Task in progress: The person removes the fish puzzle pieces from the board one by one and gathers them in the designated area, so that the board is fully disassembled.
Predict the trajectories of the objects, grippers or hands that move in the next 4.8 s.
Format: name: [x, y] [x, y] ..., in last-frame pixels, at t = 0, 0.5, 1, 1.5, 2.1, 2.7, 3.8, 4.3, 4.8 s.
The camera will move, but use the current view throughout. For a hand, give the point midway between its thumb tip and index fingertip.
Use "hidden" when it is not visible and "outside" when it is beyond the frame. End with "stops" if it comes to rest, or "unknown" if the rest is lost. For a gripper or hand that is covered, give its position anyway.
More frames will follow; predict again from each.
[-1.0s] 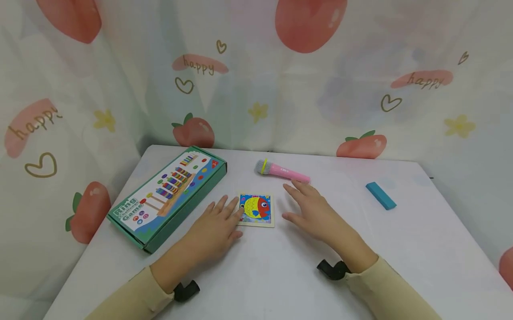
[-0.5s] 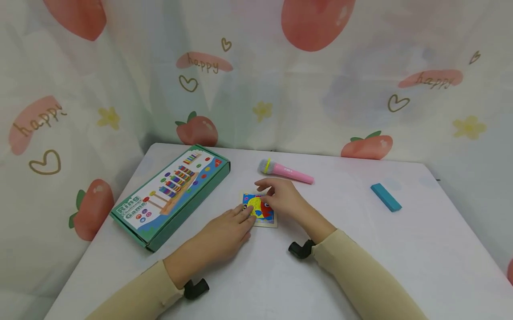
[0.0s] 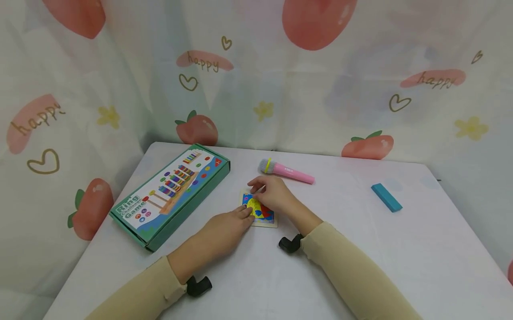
right hand: [260, 191] [260, 193] [258, 195] [258, 195] [257, 196] [258, 195] [258, 197] stops

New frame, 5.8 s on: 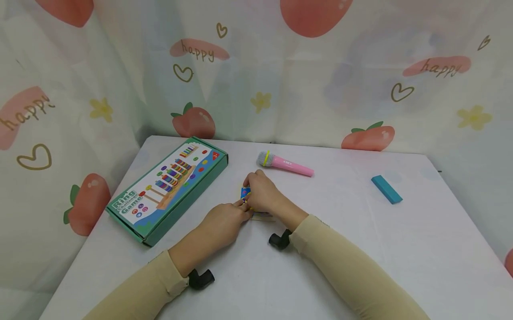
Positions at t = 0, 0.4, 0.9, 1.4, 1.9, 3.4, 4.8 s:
blue corner puzzle piece: [245, 191] [246, 191] [246, 190] [245, 191] [254, 186] [288, 189] hidden
right hand: [255, 193] [255, 192] [255, 186] [254, 188] [263, 183] [299, 187] [262, 192]

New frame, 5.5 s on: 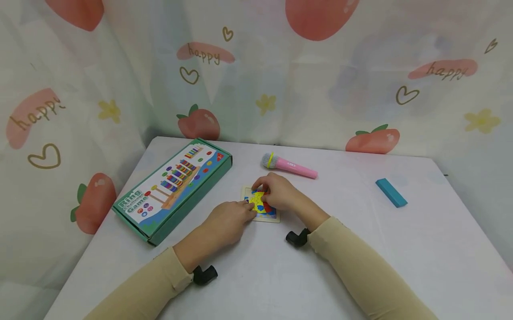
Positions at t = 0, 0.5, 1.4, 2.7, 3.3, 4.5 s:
yellow, blue and red puzzle piece: [258, 195] [258, 195] [258, 194] [257, 193] [267, 189] [313, 194]
right hand: [267, 194] [266, 195] [265, 195] [267, 191] [279, 184] [323, 191]

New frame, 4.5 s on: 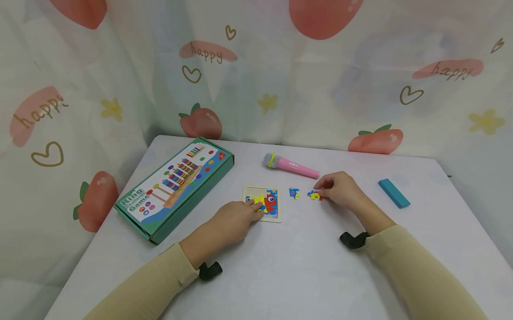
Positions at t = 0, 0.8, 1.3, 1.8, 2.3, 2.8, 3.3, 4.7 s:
right hand: [325, 191] [315, 187] [282, 192] [275, 194] [277, 195] stops

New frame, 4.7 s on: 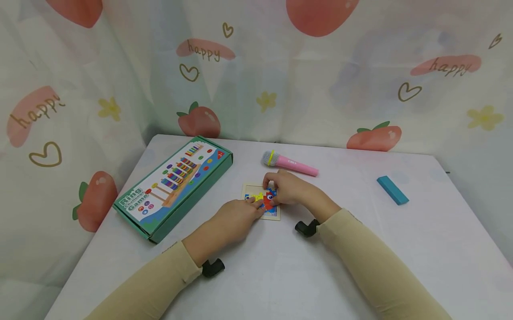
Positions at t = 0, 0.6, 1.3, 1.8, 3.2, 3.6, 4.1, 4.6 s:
blue and red corner puzzle piece: [272, 193] [272, 192] [272, 190] [271, 190] [339, 194] stops
right hand: [276, 196] [277, 197] [278, 195] [278, 190] [346, 190] [345, 191] [343, 192] [331, 190]

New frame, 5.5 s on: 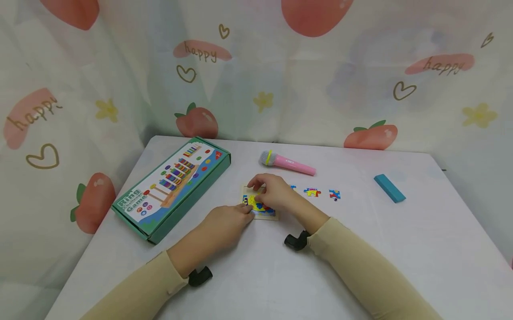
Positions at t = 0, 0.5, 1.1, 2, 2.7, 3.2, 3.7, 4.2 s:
yellow striped fish-tail puzzle piece: [248, 199] [248, 200] [248, 200] [249, 200] [250, 199] [262, 192] [291, 197] [293, 206]
right hand: [261, 193] [259, 198] [257, 199] [257, 198] [260, 193] [271, 187] [300, 192] [301, 201]

